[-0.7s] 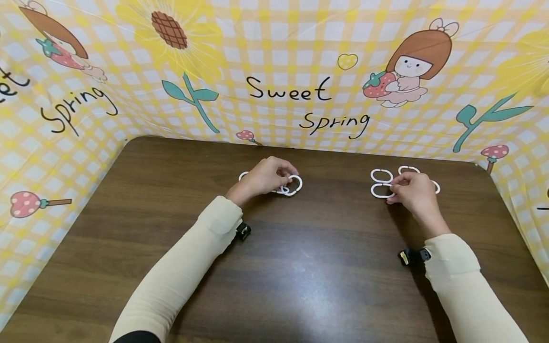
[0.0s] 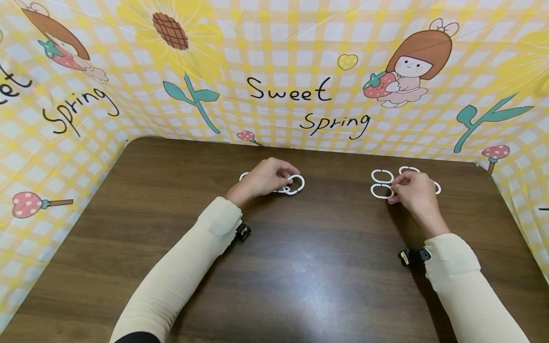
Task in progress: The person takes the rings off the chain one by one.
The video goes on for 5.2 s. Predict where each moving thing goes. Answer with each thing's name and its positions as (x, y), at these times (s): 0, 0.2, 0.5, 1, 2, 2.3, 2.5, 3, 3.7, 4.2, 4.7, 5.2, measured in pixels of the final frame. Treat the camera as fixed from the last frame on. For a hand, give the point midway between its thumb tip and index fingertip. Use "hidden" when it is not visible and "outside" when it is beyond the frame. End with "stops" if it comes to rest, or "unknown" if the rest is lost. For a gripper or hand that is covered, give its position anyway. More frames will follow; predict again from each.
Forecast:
left hand: (285, 179) (284, 178) (284, 178) (285, 179) (287, 179) (287, 179) (286, 178) (279, 177) (264, 186) (266, 188) (266, 186) (267, 181)
right hand: (381, 186) (380, 185) (371, 180) (332, 175) (296, 179) (294, 180) (294, 180) (294, 182) (295, 179) stops

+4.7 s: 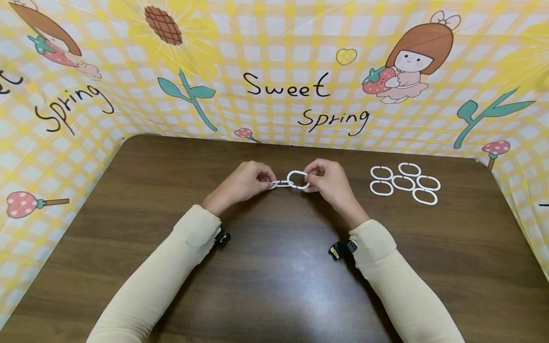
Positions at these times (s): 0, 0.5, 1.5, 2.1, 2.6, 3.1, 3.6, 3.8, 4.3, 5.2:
white plastic C-ring: (298, 179) (298, 178) (295, 176) (294, 175) (292, 174) (293, 173) (294, 171) (294, 171) (299, 171) (347, 173)
left hand: (265, 184) (265, 179) (270, 175) stops
right hand: (295, 176) (295, 175) (291, 173) (290, 172) (289, 172) (289, 170) (291, 169) (291, 169) (296, 168) (345, 171)

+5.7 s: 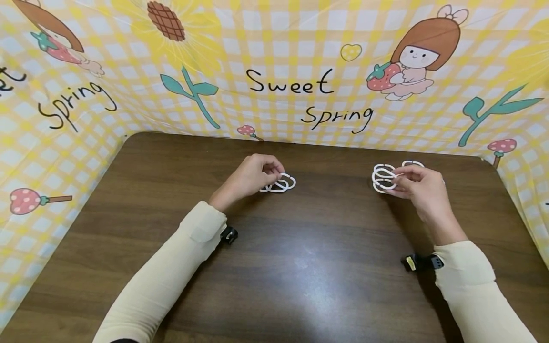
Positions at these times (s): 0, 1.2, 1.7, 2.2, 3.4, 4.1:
white plastic C-ring: (384, 177) (408, 198) (407, 199) (406, 199) hidden (405, 201)
right hand: (381, 176) (402, 193) (404, 193) (403, 193) (358, 175) (314, 175)

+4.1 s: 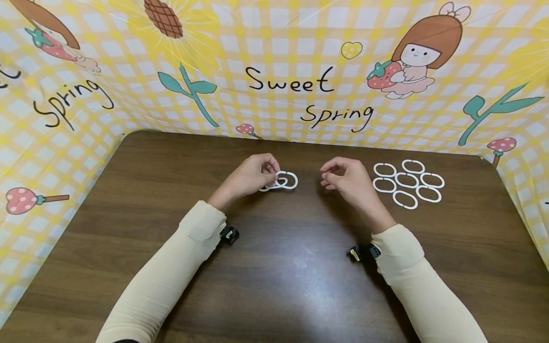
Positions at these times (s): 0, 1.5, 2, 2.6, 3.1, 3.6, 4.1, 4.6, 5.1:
right hand: (313, 174) (282, 174) (283, 174) (285, 174) (285, 174) (285, 174) (287, 173) stops

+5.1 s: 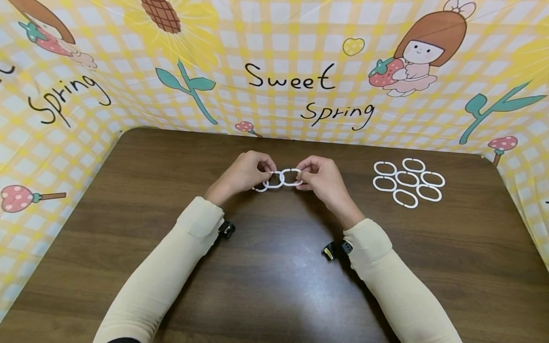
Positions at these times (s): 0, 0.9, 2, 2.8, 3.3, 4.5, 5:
white plastic C-ring: (291, 177) (289, 179) (288, 180) (286, 180) (286, 181) (292, 180) (312, 179)
right hand: (289, 173) (286, 174) (284, 174) (280, 175) (280, 174) (286, 172) (308, 172)

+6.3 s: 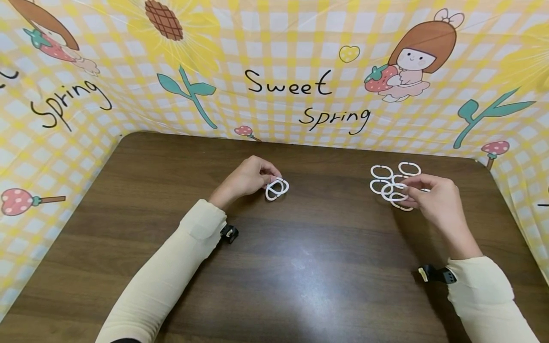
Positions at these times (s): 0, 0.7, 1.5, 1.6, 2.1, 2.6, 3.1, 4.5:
white plastic C-ring: (395, 192) (424, 205) (429, 211) (429, 211) (428, 211) stops
right hand: (392, 185) (420, 198) (425, 207) (425, 207) (425, 206) (425, 199) (383, 180) (289, 178)

